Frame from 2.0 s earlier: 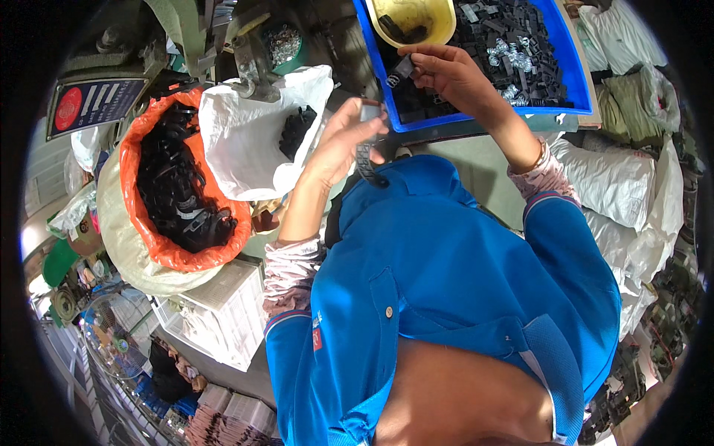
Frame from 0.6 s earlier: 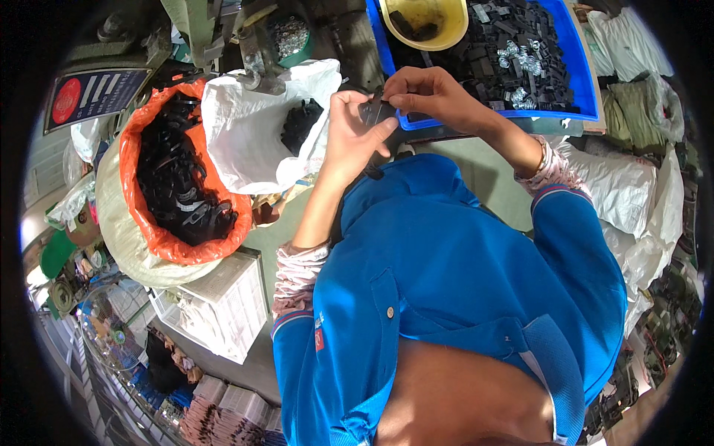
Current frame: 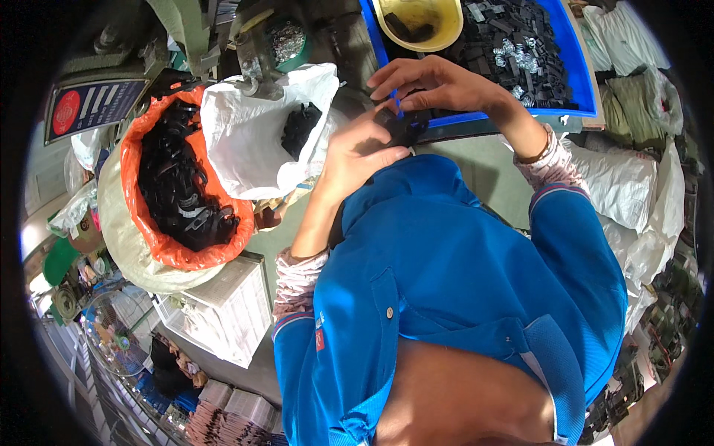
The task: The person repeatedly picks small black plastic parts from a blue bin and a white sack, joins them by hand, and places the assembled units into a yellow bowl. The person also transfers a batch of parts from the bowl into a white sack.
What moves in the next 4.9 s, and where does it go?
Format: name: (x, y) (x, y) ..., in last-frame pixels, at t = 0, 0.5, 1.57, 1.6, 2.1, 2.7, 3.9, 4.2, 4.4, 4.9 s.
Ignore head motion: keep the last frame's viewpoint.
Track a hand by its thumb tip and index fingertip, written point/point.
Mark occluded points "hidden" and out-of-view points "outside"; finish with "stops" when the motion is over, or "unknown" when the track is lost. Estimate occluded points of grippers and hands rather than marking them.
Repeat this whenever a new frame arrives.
curved black plastic lever: (385, 129) (348, 133) (249, 128) (248, 127) (230, 97) (230, 100) (249, 138) hidden hidden hidden
small black plastic clip: (385, 114) (350, 104) (252, 104) (251, 103) (241, 82) (242, 82) hidden hidden hidden hidden
oblong black plastic housing: hidden (398, 56) (273, 85) (271, 84) (264, 68) (259, 70) hidden hidden hidden hidden
curved black plastic lever: hidden hidden hidden hidden hidden hidden (167, 198) (175, 188) (211, 170) (309, 119)
left hand: (403, 156)/(385, 147) (356, 122)/(346, 123) (259, 126)/(251, 122) (257, 124)/(248, 121) (239, 102)/(229, 99) (235, 106)/(231, 96) (170, 194)/(164, 191) (158, 209)/(148, 204) (180, 198)/(177, 187) (272, 139)/(260, 130)
right hand: (403, 113)/(376, 95) (398, 48)/(384, 51) (269, 99)/(260, 87) (268, 99)/(258, 87) (259, 79)/(253, 66) (313, 46)/(304, 37) (271, 61)/(267, 59) (251, 72)/(253, 70) (248, 75)/(248, 74) (323, 125)/(323, 109)

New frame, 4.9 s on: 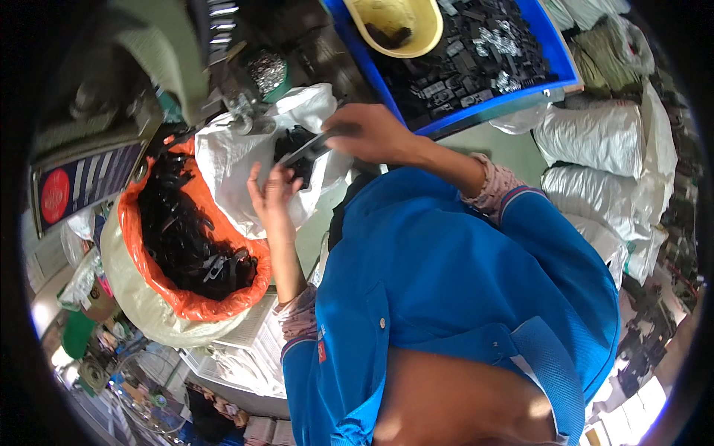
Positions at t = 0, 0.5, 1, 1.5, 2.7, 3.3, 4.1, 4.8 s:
curved black plastic lever: (312, 145) (359, 130) (406, 108) (404, 94) (428, 85) (428, 84) (419, 82) (442, 87)
small black plastic clip: hidden (466, 79) (443, 83) (432, 91) hidden hidden hidden hidden
small silver coil spring: hidden hidden hidden (500, 84) (459, 80) (458, 81) (452, 75) (467, 85)
left hand: (278, 172)/(262, 164) (386, 131)/(380, 124) (425, 93)/(419, 76) (428, 87)/(422, 80) (455, 81)/(452, 79) (456, 78)/(448, 72) (447, 79)/(445, 78) (471, 90)/(464, 81)
right hand: (331, 149)/(326, 132) (461, 81)/(465, 71) (460, 91)/(455, 79) (503, 86)/(504, 77) (464, 81)/(455, 72) (466, 75)/(456, 73) (460, 75)/(453, 77) (477, 85)/(470, 92)

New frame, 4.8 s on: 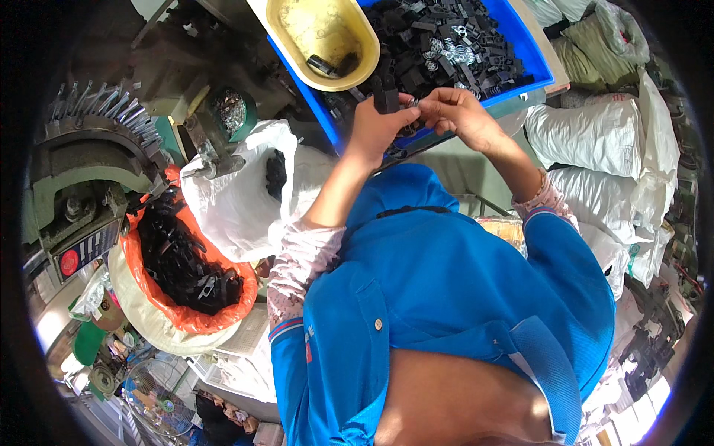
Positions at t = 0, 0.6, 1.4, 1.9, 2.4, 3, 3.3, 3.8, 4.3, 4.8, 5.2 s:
curved black plastic lever: (387, 111) (378, 173) (384, 185) (366, 152) (322, 165) (280, 181) (275, 184) (265, 175) (270, 166) (299, 193) (312, 193)
small black plastic clip: hidden hidden hidden hidden (348, 104) (288, 171) (283, 165) (300, 142) (303, 130) (310, 117) (310, 127)
small silver coil spring: (414, 105) (395, 132) (401, 146) (394, 128) (357, 122) (288, 167) (277, 168) (287, 149) (293, 145) (306, 127) (308, 142)
left hand: (417, 110)/(412, 100) (384, 129)/(393, 141) (390, 140)/(397, 153) (384, 135)/(386, 136) (340, 147)/(338, 122) (307, 172)/(291, 157) (302, 168)/(281, 154) (283, 155)/(276, 146) (289, 146)/(289, 143) (288, 167)/(292, 154) (313, 173)/(313, 150)
right hand: (423, 104)/(420, 112) (407, 132)/(399, 126) (434, 121)/(425, 112) (408, 129)/(398, 116) (366, 117)/(360, 109) (299, 163)/(294, 161) (287, 165)/(279, 154) (313, 140)/(305, 130) (311, 125)/(302, 116) (317, 102)/(311, 104) (310, 114)/(309, 113)

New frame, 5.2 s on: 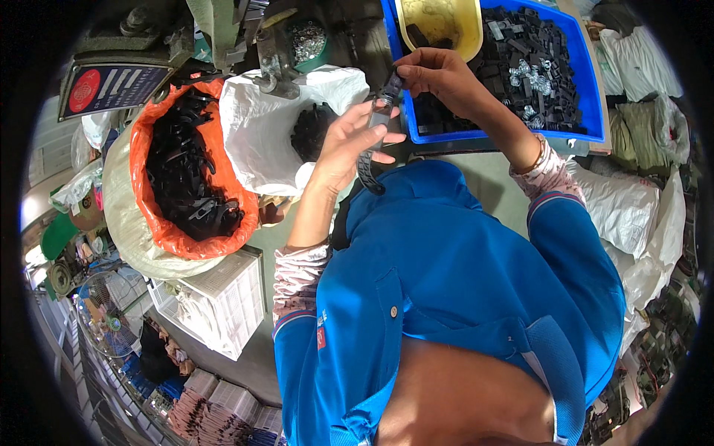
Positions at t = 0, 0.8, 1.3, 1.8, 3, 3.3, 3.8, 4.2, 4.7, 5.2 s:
curved black plastic lever: (370, 145) (374, 145) (375, 116) (357, 112) (262, 125) (254, 118) (250, 92) (245, 96) (253, 91) hidden
small black plastic clip: (394, 84) (389, 98) (392, 94) (371, 94) (275, 101) (267, 94) (266, 76) (269, 77) (265, 75) hidden
oblong black plastic housing: (417, 36) (417, 36) (417, 36) (421, 24) (302, 84) (290, 81) (292, 66) (286, 67) (280, 64) hidden
left hand: (382, 126)/(386, 105) (386, 123)/(391, 107) (398, 118)/(375, 100) (374, 115)/(354, 121) (276, 121)/(267, 99) (261, 120)/(256, 109) (256, 98)/(243, 95) (250, 103)/(247, 91) (254, 101)/(252, 89) (207, 162)/(195, 162)
right hand: (402, 71)/(397, 71) (392, 86)/(391, 84) (399, 100)/(404, 97) (413, 30)/(422, 18) (295, 94)/(288, 83) (278, 94)/(272, 81) (280, 78)/(277, 65) (304, 57)/(298, 54) (342, 44)/(326, 37) (350, 33)/(338, 20)

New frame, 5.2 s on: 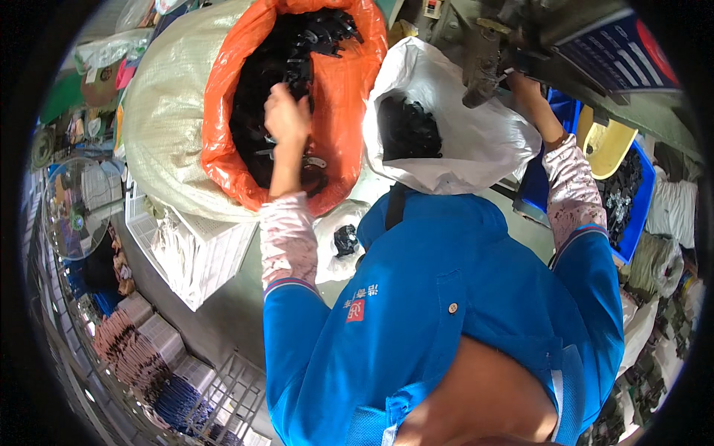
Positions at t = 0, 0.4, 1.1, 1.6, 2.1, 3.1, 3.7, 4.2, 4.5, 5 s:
curved black plastic lever: hidden (264, 101) (396, 151) (503, 175) (525, 157) (534, 183) (524, 184) (525, 153) (510, 151) (506, 150)
small black plastic clip: hidden hidden hidden (566, 163) (564, 165) (560, 172) (559, 166) (554, 164) (536, 161) (532, 157)
small silver coil spring: hidden hidden hidden hidden (576, 196) (570, 185) (555, 185) (543, 163) (526, 155) (525, 154)
left hand: (306, 99)/(292, 92) (270, 99)/(259, 88) (382, 108)/(392, 96) (524, 166)/(521, 160) (545, 190)/(555, 187) (556, 161)/(552, 158) (555, 163)/(553, 160) (540, 165)/(539, 158) (523, 160)/(524, 150) (524, 158)/(521, 148)
right hand: (508, 73)/(503, 55) (504, 72)/(504, 62) (473, 76)/(471, 71) (566, 171)/(568, 171) (581, 199)/(580, 195) (572, 193)/(577, 190) (554, 191)/(570, 154) (567, 164)/(562, 154) (550, 167)/(539, 154) (542, 163)/(534, 147)

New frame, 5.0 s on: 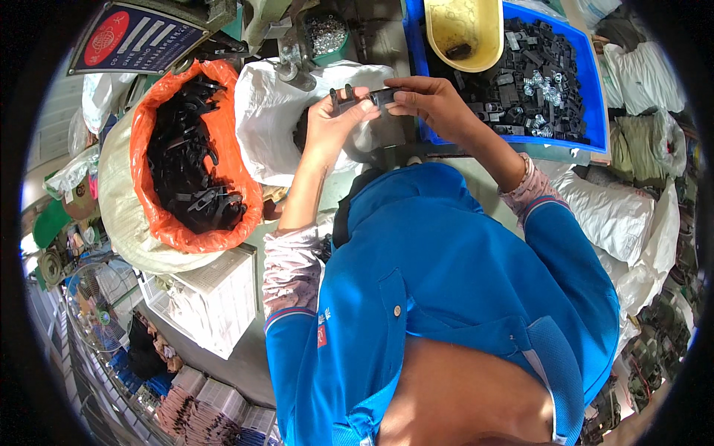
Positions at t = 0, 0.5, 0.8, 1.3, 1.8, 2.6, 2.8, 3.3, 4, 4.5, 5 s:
curved black plastic lever: (345, 108) (367, 148) (372, 149) (378, 149) (379, 145) (386, 118) (391, 119) (379, 111) (304, 122) (271, 108) (269, 78)
small black plastic clip: (384, 97) (403, 81) (402, 92) (404, 95) (399, 101) (404, 99) (407, 99) (396, 92) (321, 98) (286, 82) (287, 64)
small silver coil spring: (371, 99) (394, 91) (388, 102) (389, 102) (388, 99) hidden hidden hidden hidden hidden hidden
oblong black plastic housing: (459, 51) (459, 51) (459, 51) (459, 51) (459, 51) (459, 51) (459, 51) (454, 49) (353, 77) (311, 72) (309, 54)
left hand: (367, 103)/(364, 96) (379, 128)/(384, 111) (387, 130)/(392, 113) (393, 130)/(396, 113) (393, 127)/(396, 110) (405, 118)/(383, 102) (407, 124)/(391, 114) (396, 113)/(377, 114) (321, 120)/(305, 127) (281, 105)/(279, 87) (280, 85)/(274, 72)
right hand: (397, 96)/(385, 86) (418, 75)/(408, 68) (411, 85)/(402, 77) (414, 85)/(405, 80) (409, 92)/(402, 86) (414, 108)/(416, 107) (414, 105)/(415, 105) (452, 45)/(447, 36) (350, 88)/(343, 75) (304, 85)/(298, 70) (302, 61)/(301, 51)

